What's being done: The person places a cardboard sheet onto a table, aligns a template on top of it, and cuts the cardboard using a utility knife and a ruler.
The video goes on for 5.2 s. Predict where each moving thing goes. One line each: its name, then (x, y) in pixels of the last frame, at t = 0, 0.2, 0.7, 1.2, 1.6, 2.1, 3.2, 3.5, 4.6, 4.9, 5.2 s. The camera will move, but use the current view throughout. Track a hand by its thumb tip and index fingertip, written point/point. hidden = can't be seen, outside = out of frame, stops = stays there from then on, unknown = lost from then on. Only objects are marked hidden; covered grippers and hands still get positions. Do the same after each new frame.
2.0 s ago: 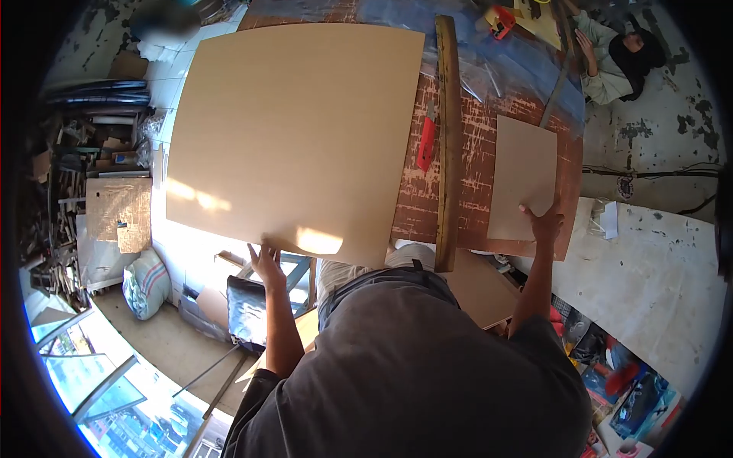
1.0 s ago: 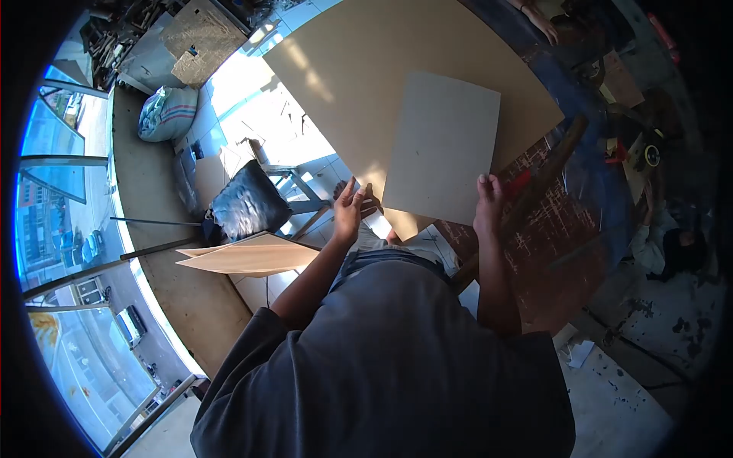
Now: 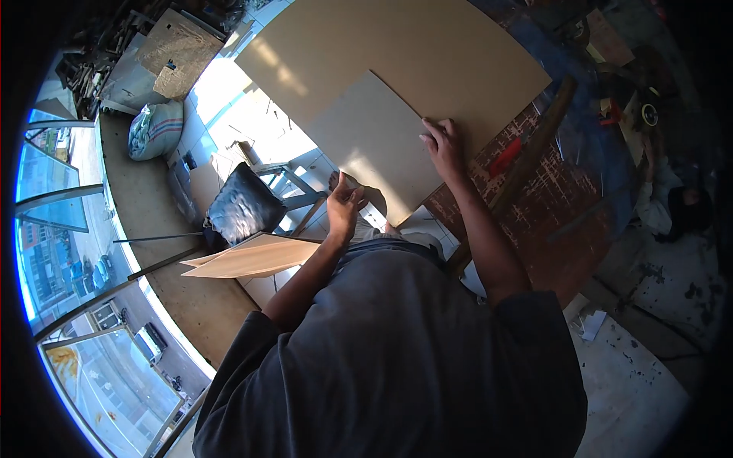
small grey template board: (376, 147) (379, 148) (388, 149) (391, 148) (378, 147) (375, 143) (385, 145) stops
left hand: (362, 188)/(346, 173) (365, 191)/(350, 175) (362, 191)/(344, 176) (362, 191)/(347, 175) (330, 158)/(318, 147) (325, 146)/(307, 137) (373, 200)/(368, 197) (374, 202)/(378, 206) (331, 147)/(310, 137) (357, 183)/(342, 171) (371, 200)/(375, 201)

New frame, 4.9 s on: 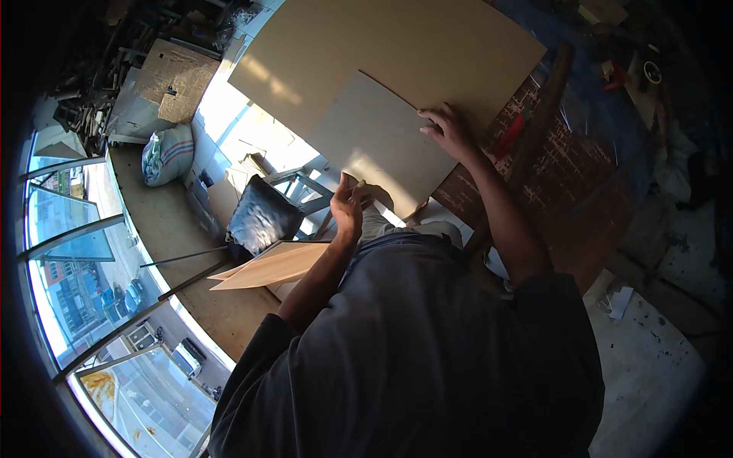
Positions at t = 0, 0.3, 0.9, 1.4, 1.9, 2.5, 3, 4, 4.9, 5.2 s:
red utility knife: (508, 135) (508, 135) (508, 135) (508, 135) (508, 135) (508, 135) (508, 135) (510, 135) (382, 79) (370, 76)
left hand: (361, 183)/(346, 173) (376, 199)/(382, 198) (375, 198)/(380, 197) (348, 176)/(355, 171) (329, 156)/(330, 146) (384, 200)/(396, 209) (365, 144)/(346, 126) (409, 141)/(365, 92) stops
right hand: (424, 129)/(423, 114) (424, 130)/(423, 115) (425, 129)/(423, 112) (426, 127)/(422, 112) (426, 128)/(422, 113) (427, 127)/(423, 112) (428, 127)/(423, 112) (506, 124)/(525, 131) (373, 80)/(389, 81) (361, 77)/(379, 80)

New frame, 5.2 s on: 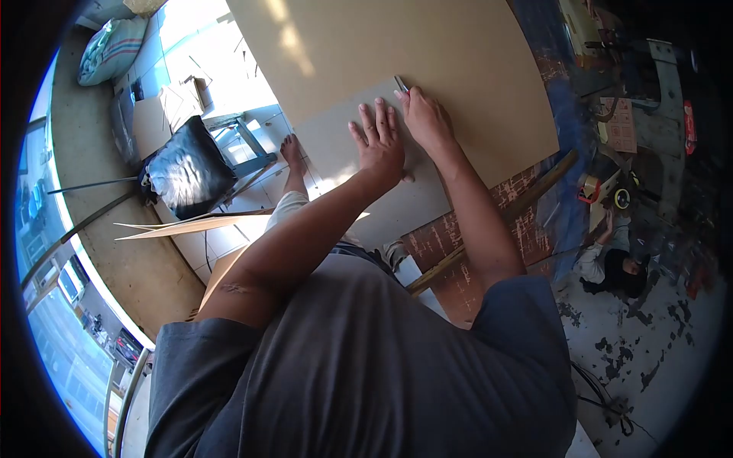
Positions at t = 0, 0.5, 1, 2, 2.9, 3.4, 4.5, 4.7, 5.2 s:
red utility knife: (404, 89) (408, 100) (438, 167) (436, 127) (408, 98) (455, 216) (404, 90) (403, 88) (441, 174)
right hand: (401, 91)/(411, 100) (404, 103)/(417, 112) (432, 170)/(444, 175) (431, 132)/(440, 140) (404, 103)/(416, 110) (451, 219)/(459, 222) (401, 92)/(414, 102) (399, 91)/(411, 98) (436, 180)/(446, 184)

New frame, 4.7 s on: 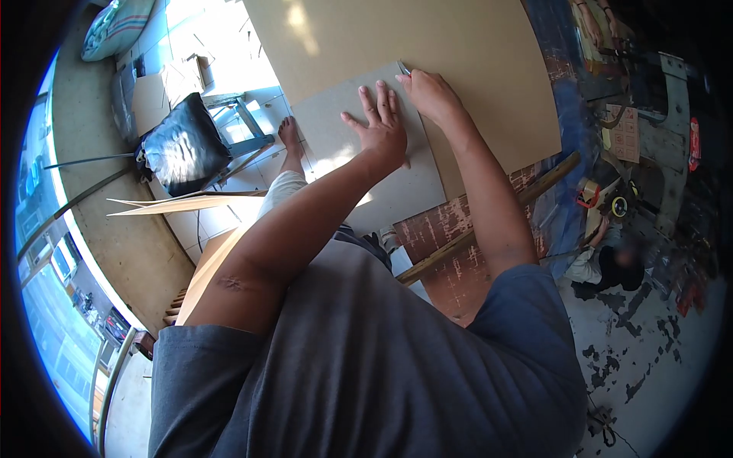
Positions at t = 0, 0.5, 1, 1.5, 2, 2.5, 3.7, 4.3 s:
large brown cardboard sheet: (410, 69) (410, 69) (410, 69) (410, 69) (410, 69) (414, 57) (436, 69) (440, 146)
small grey template board: (370, 150) (370, 152) (374, 150) (385, 159) (384, 159) (374, 150) (378, 157) (431, 254)
red utility knife: (407, 73) (439, 164) (459, 219) (484, 239) (487, 241) (525, 278) (511, 219) (508, 274)
long wooden stick: (502, 216) (502, 216) (502, 216) (501, 228) (506, 231) (543, 243) (549, 271) (549, 271)
right hand: (403, 76)/(414, 84) (433, 169)/(444, 175) (457, 222)/(463, 225) (474, 226)/(489, 241) (479, 235)/(482, 242) (522, 270)/(524, 272) (514, 205)/(506, 204) (503, 266)/(505, 264)

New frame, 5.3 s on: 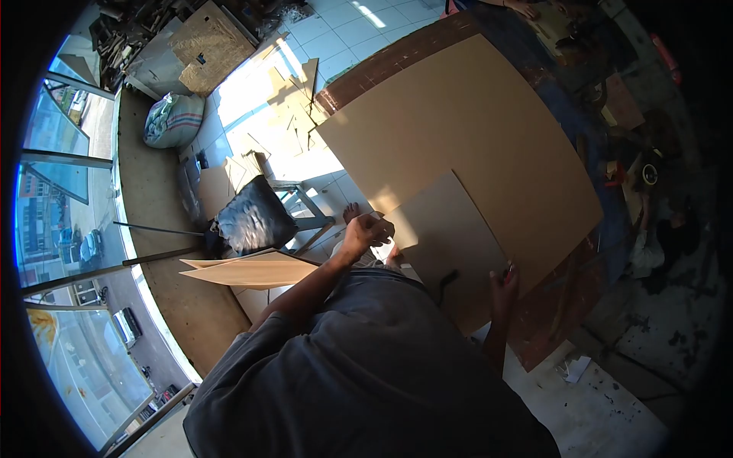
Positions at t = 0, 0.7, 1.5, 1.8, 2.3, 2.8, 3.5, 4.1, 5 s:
large brown cardboard sheet: (464, 174) (453, 159) stops
small grey template board: (452, 250) (421, 231) (375, 143) (370, 142) (370, 143) (370, 140) (383, 145) (384, 145) (378, 140)
red utility knife: (506, 273) (467, 205) (430, 113) (421, 117) (420, 117) (423, 152) (390, 226) (390, 225) (393, 218)
left hand: (385, 224)/(386, 229) (369, 228)/(360, 231) (322, 132)/(319, 139) (320, 130)/(313, 130) (323, 134)/(316, 129) (327, 136)/(319, 129) (328, 134)/(320, 128) (328, 132)/(319, 128) (327, 129)/(315, 117)
right hand: (490, 271)/(509, 265) (444, 211)/(469, 205) (408, 117)/(430, 118) (400, 120)/(422, 123) (399, 122)/(422, 123) (412, 152)/(425, 150) (383, 228)/(395, 208) (383, 230)/(394, 210) (388, 214)/(396, 206)

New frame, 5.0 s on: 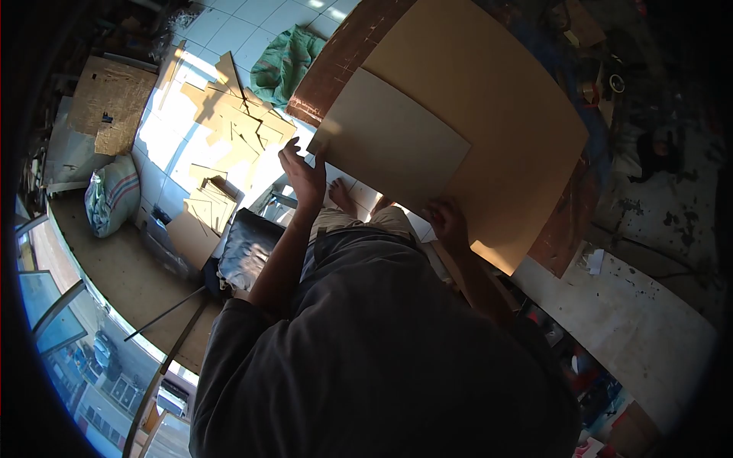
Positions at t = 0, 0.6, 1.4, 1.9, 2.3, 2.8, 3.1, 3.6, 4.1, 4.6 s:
red utility knife: (433, 214) (430, 208) (390, 77) (372, 73) (385, 82) (440, 118) (465, 139) (480, 152) (461, 112) (369, 72)
left hand: (325, 148)/(303, 139) (398, 126)/(373, 97) (399, 131)/(364, 88) stops
right hand: (427, 212)/(431, 201) (429, 213)/(431, 201) (387, 82)/(397, 84) (367, 76)/(380, 78) (383, 87)/(394, 88) (436, 122)/(450, 122) (463, 143)/(474, 142) (478, 158)/(489, 155) (455, 119)/(470, 122) (368, 75)/(380, 78)

